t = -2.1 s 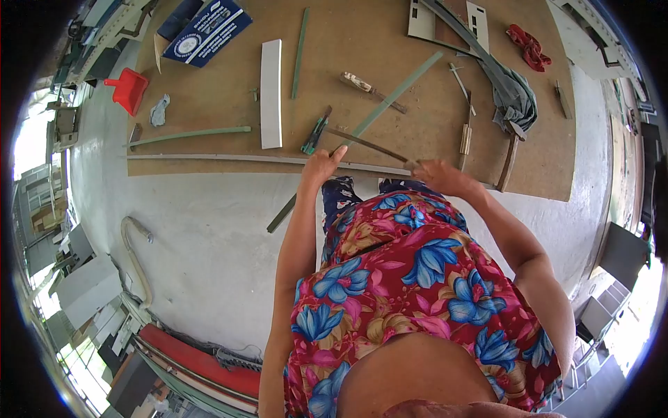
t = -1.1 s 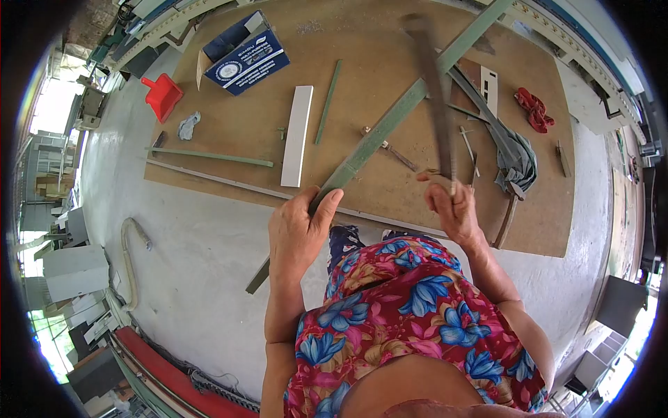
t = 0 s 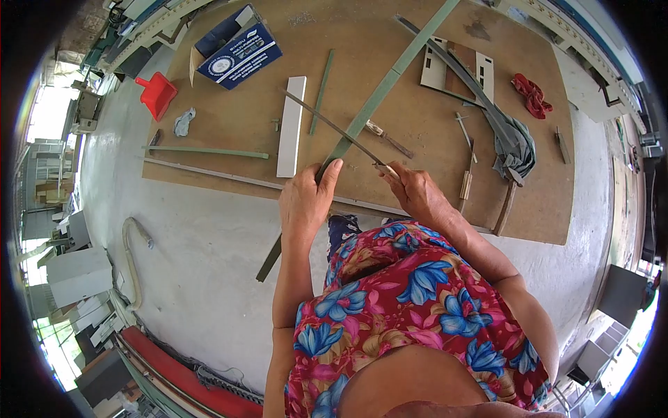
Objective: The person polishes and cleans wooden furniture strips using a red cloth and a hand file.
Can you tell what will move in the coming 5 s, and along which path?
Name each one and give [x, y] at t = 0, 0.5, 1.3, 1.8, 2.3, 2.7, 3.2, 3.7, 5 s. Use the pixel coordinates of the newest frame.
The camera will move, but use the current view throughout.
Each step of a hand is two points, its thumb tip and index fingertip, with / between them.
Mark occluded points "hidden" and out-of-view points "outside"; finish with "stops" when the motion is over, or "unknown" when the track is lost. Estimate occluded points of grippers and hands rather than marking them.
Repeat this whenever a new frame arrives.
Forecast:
long green strip with gray back: [350, 136] [345, 139] [352, 162] [349, 170] [346, 168] [343, 168] [343, 166] [348, 167] [349, 168]
long hand file with tan handle: [355, 143] [355, 150] [361, 169] [342, 160] [355, 173] [350, 170] [370, 184] [367, 184] [373, 181]
left hand: [340, 161]/[324, 180] [335, 164]/[320, 182] [344, 178]/[330, 192] [346, 177]/[328, 190] [342, 175]/[324, 188] [337, 176]/[320, 192] [336, 176]/[320, 193] [340, 176]/[323, 190] [345, 181]/[327, 194]
right hand: [390, 179]/[389, 172] [392, 184]/[394, 179] [387, 190]/[392, 189] [364, 182]/[365, 180] [376, 194]/[378, 195] [369, 192]/[372, 192] [386, 201]/[389, 202] [382, 199]/[385, 202] [392, 202]/[395, 203]

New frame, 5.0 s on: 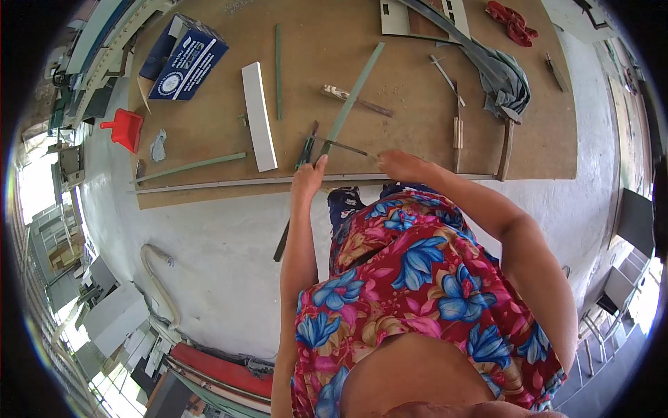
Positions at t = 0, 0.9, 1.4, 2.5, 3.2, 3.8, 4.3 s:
long green strip with gray back: [328, 143] [304, 148] [307, 154] [312, 154] stops
long hand file with tan handle: [355, 150] [336, 131] [326, 147] [313, 149] [349, 161] [322, 151] [341, 161]
left hand: [326, 159]/[313, 174] [302, 161]/[291, 167] [306, 165]/[294, 165] [311, 165]/[304, 171] [317, 166]/[309, 170] [317, 166]/[309, 173] [312, 169]/[306, 175]
right hand: [380, 168]/[384, 168] [362, 153]/[368, 150] [354, 166]/[360, 163] [340, 164]/[346, 163] [376, 179]/[379, 178] [349, 167]/[355, 169] [362, 178]/[369, 178]

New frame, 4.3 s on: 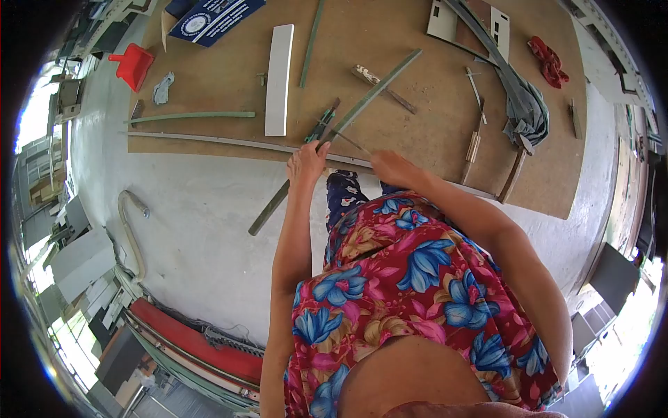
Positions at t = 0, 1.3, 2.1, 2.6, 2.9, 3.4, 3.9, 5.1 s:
long green strip with gray back: [333, 134] [329, 136] [321, 134] [330, 124] [311, 132] [320, 114] [330, 107] [352, 88]
long hand file with tan handle: [357, 145] [376, 117] [405, 52] [398, 53] [360, 71] [317, 141] [327, 140] [338, 157]
left hand: [328, 145]/[319, 151] [328, 145]/[312, 144] [309, 169]/[297, 162] [302, 190]/[284, 166] [282, 193]/[270, 193] [300, 162]/[287, 163] [305, 156]/[295, 155] [294, 156]/[285, 154]
right hand: [375, 167]/[381, 169] [408, 152]/[415, 152] [389, 107]/[365, 114] [377, 79]/[370, 88] [359, 97]/[352, 105] [361, 168]/[358, 164] [364, 167]/[366, 163] [368, 187]/[369, 183]

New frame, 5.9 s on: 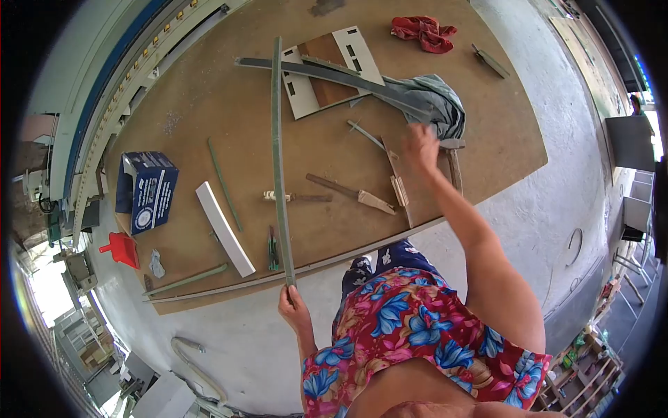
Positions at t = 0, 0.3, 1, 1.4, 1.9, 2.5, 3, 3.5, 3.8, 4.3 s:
long green strip with gray back: [279, 167] [298, 143] [320, 142] [318, 126] [311, 146] [276, 242] [278, 349] [198, 360] [200, 336] [287, 328]
red cloth: [424, 33] [424, 33] [424, 33] [419, 30] [379, 38] [288, 192] [308, 148] [250, 316] [249, 345] [227, 122]
left hand: [291, 287]/[293, 287] [301, 269]/[303, 273] [308, 265]/[306, 264] [309, 249]/[306, 248] [304, 244]/[295, 246] [267, 339]/[257, 341] outside [265, 391]/[277, 385] [281, 385]/[295, 381] outside
right hand: [405, 140]/[412, 127] [444, 106]/[453, 97] [450, 86]/[456, 80] [411, 48]/[418, 41] [389, 28]/[391, 23] [287, 249]/[263, 250] [308, 148]/[296, 142] [258, 342]/[240, 328] [227, 345]/[232, 343] [231, 94]/[221, 109]

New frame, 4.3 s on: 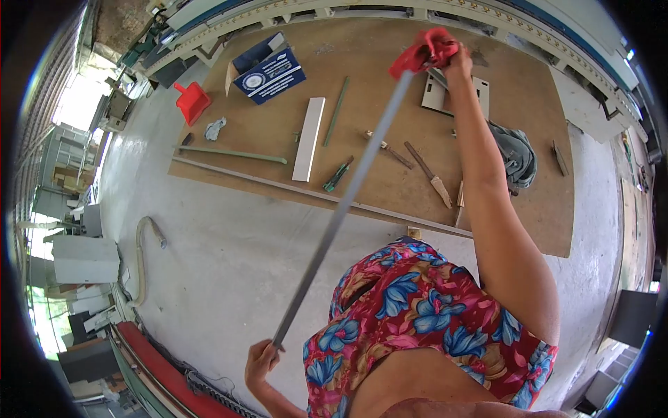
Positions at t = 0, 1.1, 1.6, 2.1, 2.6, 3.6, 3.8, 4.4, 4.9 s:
long green strip with gray back: [350, 193] [400, 96] [427, 93] [450, 95] [458, 92] hidden hidden hidden hidden
red cloth: [425, 52] [389, 190] [389, 190] [389, 190] [389, 190] [394, 193] [379, 186] [332, 178] [351, 153]
stack of dark gray strips: [443, 80] [461, 95] [466, 98] [464, 99] stops
short file with white wrapped handle: [388, 148] [388, 148] [388, 148] [388, 148] [388, 148] [388, 148] [384, 147] [352, 156] [353, 137]
left hand: [273, 337]/[283, 348] [391, 176]/[397, 185] [419, 155]/[422, 165] [441, 143]/[440, 154] [452, 140]/[445, 135] [387, 195]/[386, 182] [372, 190]/[367, 177] [326, 184]/[319, 172] [334, 148]/[338, 138]
right hand: [453, 39]/[442, 40] [466, 106]/[475, 98] [465, 106]/[476, 104] [461, 100]/[474, 103] [461, 114]/[472, 110] [399, 165]/[401, 155] [381, 150]/[386, 141] [346, 153]/[360, 151] [356, 143]/[357, 146]

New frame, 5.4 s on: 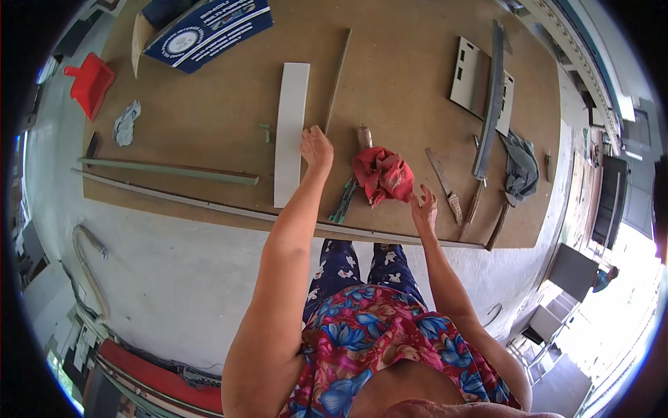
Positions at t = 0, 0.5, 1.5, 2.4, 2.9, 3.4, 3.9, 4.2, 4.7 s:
long hand file with tan handle: [445, 185] [442, 183] [446, 182] [437, 206] [419, 202] [430, 183] [436, 181] [418, 209] [435, 181]
short green strip: [337, 84] [368, 127] [427, 211] [436, 204] [433, 206] [433, 205] [432, 206] [437, 210] [437, 211]
left hand: [321, 136]/[316, 130] [351, 186]/[346, 195] [409, 255]/[408, 260] [420, 237]/[419, 243] [416, 235]/[413, 242] [415, 231]/[412, 239] [418, 232]/[410, 234] [422, 239]/[416, 236] [423, 242]/[417, 237]
right hand: [411, 195]/[422, 186] [445, 204]/[454, 194] [455, 204]/[457, 197] [453, 229]/[451, 222] [446, 215]/[442, 209] [448, 202]/[445, 195] [446, 203]/[442, 196] [441, 230]/[438, 223] [446, 201]/[443, 193]

